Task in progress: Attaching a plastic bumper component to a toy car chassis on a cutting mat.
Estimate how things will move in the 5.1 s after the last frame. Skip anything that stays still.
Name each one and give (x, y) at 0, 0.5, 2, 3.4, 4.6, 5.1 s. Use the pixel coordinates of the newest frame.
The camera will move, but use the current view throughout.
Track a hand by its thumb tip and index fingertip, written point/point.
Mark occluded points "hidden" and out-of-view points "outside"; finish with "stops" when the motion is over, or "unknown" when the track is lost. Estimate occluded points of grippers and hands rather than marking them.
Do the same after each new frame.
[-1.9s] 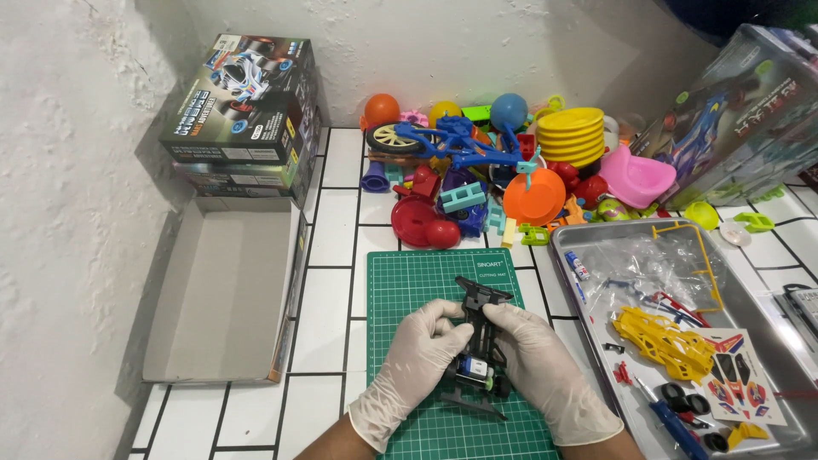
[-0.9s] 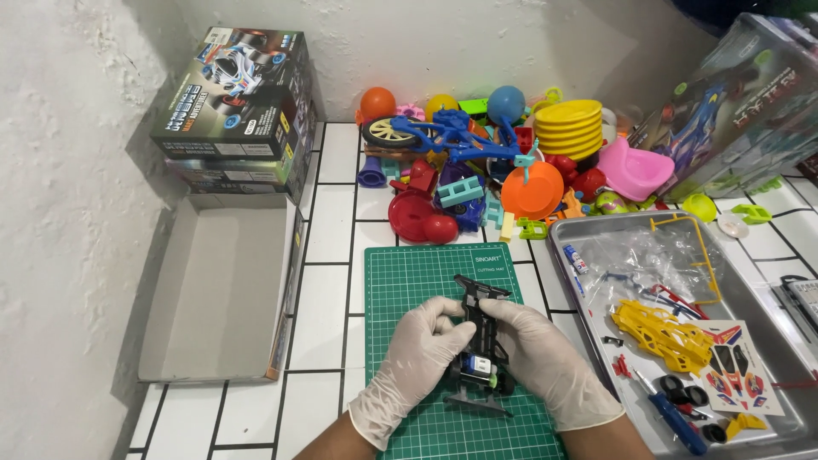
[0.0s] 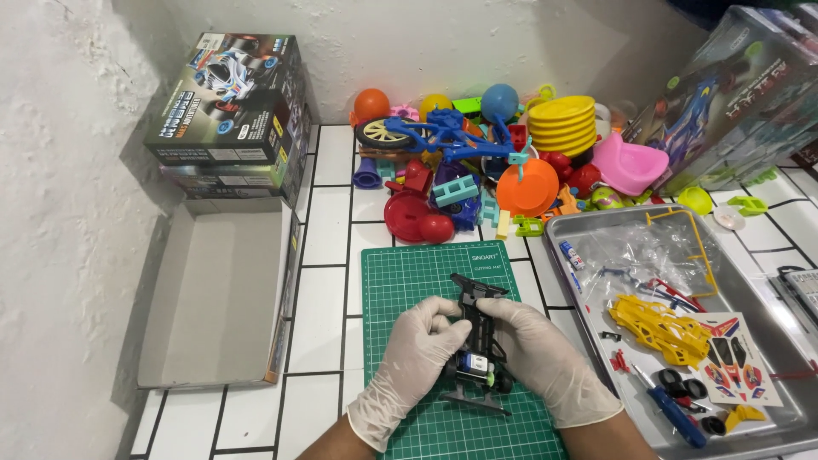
black toy car chassis: (477, 342) (476, 341) (472, 338) (455, 352) outside (483, 458)
left hand: (470, 323)/(467, 319) (467, 320)/(467, 317) (465, 320)/(465, 313) (459, 314)/(466, 297) (499, 436)/outside (478, 413)/(491, 425)
right hand: (477, 302)/(464, 299) (481, 300)/(469, 297) (482, 296)/(468, 295) (504, 317)/(492, 285) (563, 457)/(525, 439) (555, 411)/(536, 372)

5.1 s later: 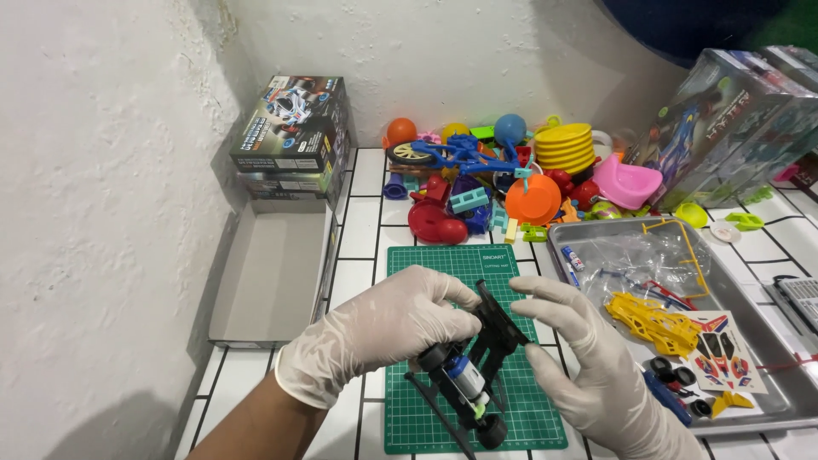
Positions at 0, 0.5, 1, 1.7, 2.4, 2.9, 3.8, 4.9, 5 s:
black toy car chassis: (474, 362) (476, 312) (478, 309) (480, 320) (482, 321) (479, 320) (470, 301) stops
left hand: (471, 328)/(482, 342) (468, 283)/(468, 260) (468, 291)/(467, 264) (471, 300)/(473, 275) (470, 299)/(472, 271) (468, 296)/(469, 273) (459, 284)/(455, 255) (467, 283)/(483, 291) (466, 282)/(481, 291)
right hand: (533, 343)/(516, 307) (514, 280)/(498, 260) (487, 272)/(471, 274) (483, 284)/(473, 283) (482, 283)/(474, 283) (485, 284)/(476, 281) (483, 288)/(480, 292) (486, 283)/(483, 290) (495, 277)/(483, 288)

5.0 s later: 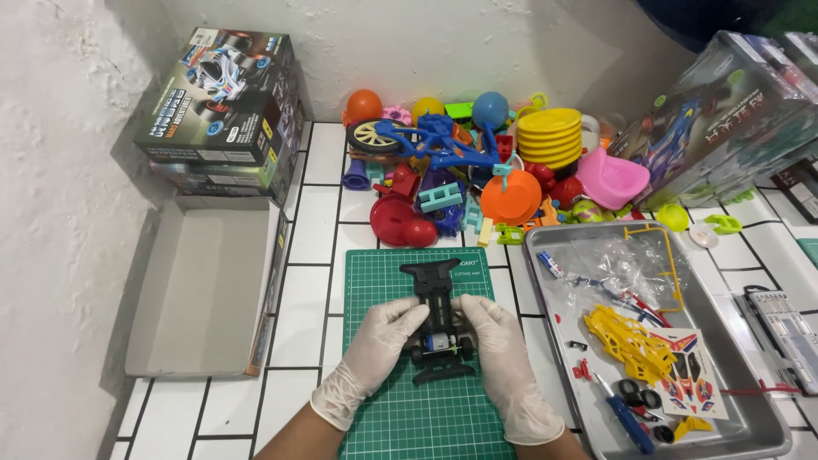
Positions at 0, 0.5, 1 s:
black toy car chassis: (437, 321) (428, 307) (436, 313)
left hand: (429, 307)/(447, 314) (420, 305)/(437, 292) (431, 312)/(442, 300)
right hand: (463, 297)/(449, 308) (448, 314)/(443, 306) (442, 319)/(443, 303)

